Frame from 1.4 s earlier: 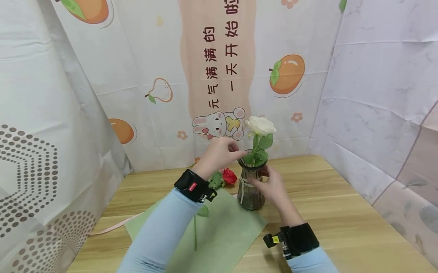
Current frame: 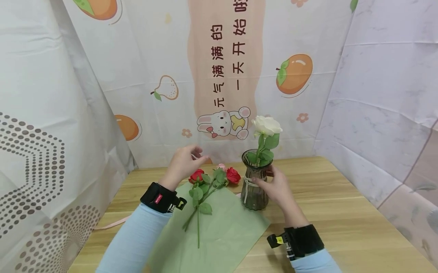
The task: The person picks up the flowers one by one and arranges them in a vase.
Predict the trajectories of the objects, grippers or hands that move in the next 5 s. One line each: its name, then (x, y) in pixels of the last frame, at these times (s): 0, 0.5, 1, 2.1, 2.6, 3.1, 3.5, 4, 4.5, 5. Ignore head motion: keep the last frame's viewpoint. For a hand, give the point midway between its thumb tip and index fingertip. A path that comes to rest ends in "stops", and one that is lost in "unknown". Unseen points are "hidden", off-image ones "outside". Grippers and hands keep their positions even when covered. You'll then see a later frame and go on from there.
red rose: (198, 193) (198, 193) (198, 193) (198, 193) (198, 194) (199, 193) (200, 193) (200, 190) (200, 185) (199, 178)
left hand: (209, 156) (203, 162) (201, 171) (201, 186) (201, 191) (199, 193) (200, 191) (201, 187) (199, 181) (199, 176)

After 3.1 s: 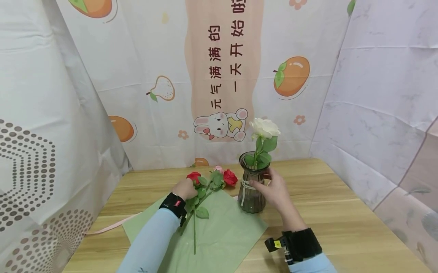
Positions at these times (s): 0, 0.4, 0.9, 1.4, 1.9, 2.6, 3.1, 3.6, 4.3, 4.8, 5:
red rose: (196, 196) (197, 196) (197, 193) (197, 188) (196, 181) (196, 176) (191, 174) (186, 172) (180, 169) (178, 165) (178, 163)
left hand: (196, 196) (197, 194) (198, 189) (196, 184) (196, 178) (198, 171) (194, 168) (189, 167) (182, 165) (180, 160) (179, 158)

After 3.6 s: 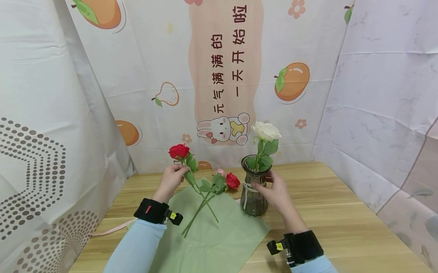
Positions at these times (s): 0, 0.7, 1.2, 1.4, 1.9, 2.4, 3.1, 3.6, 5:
red rose: (189, 174) (184, 171) (182, 167) (181, 165) (179, 161) (178, 157) (180, 153) (181, 148) (186, 130)
left hand: (192, 169) (186, 167) (184, 163) (183, 160) (181, 156) (179, 153) (180, 147) (182, 143) (189, 126)

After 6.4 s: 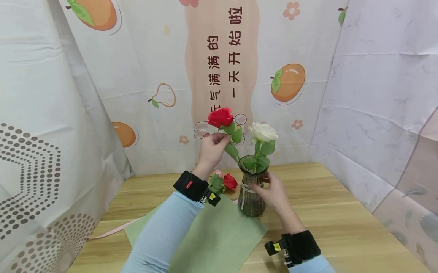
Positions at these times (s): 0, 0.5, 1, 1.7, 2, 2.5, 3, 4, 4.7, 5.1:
red rose: (229, 140) (245, 142) (251, 148) (253, 152) stops
left hand: (234, 137) (248, 148) (254, 158) (255, 161) (249, 156) (228, 151) (218, 158) (208, 191) (212, 194) (207, 197)

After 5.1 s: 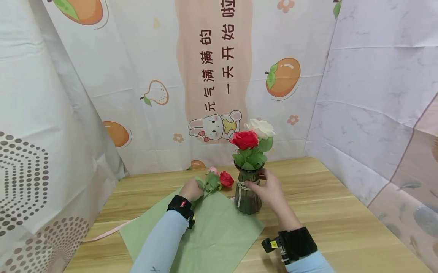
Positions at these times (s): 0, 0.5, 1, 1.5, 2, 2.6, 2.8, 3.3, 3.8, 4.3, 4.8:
pink rose: (208, 180) (208, 180) (204, 176) (200, 169) (192, 165) (186, 159) (184, 157) (178, 152) (175, 147) (171, 144) (169, 138)
left hand: (203, 196) (206, 191) (207, 185) (203, 178) (196, 173) (191, 165) (190, 162) (186, 158) (184, 154) (180, 150) (179, 145)

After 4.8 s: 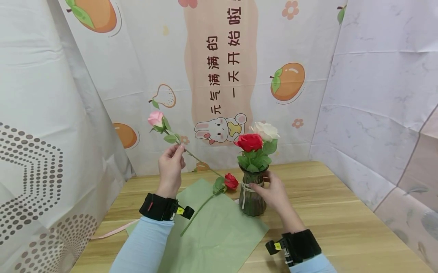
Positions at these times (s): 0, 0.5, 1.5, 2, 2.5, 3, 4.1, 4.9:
pink rose: (176, 140) (177, 135) (185, 130) (195, 129) (207, 130) (219, 129) (251, 140) (263, 147)
left hand: (186, 146) (188, 141) (196, 135) (207, 136) (219, 136) (228, 137) (252, 156) (258, 166)

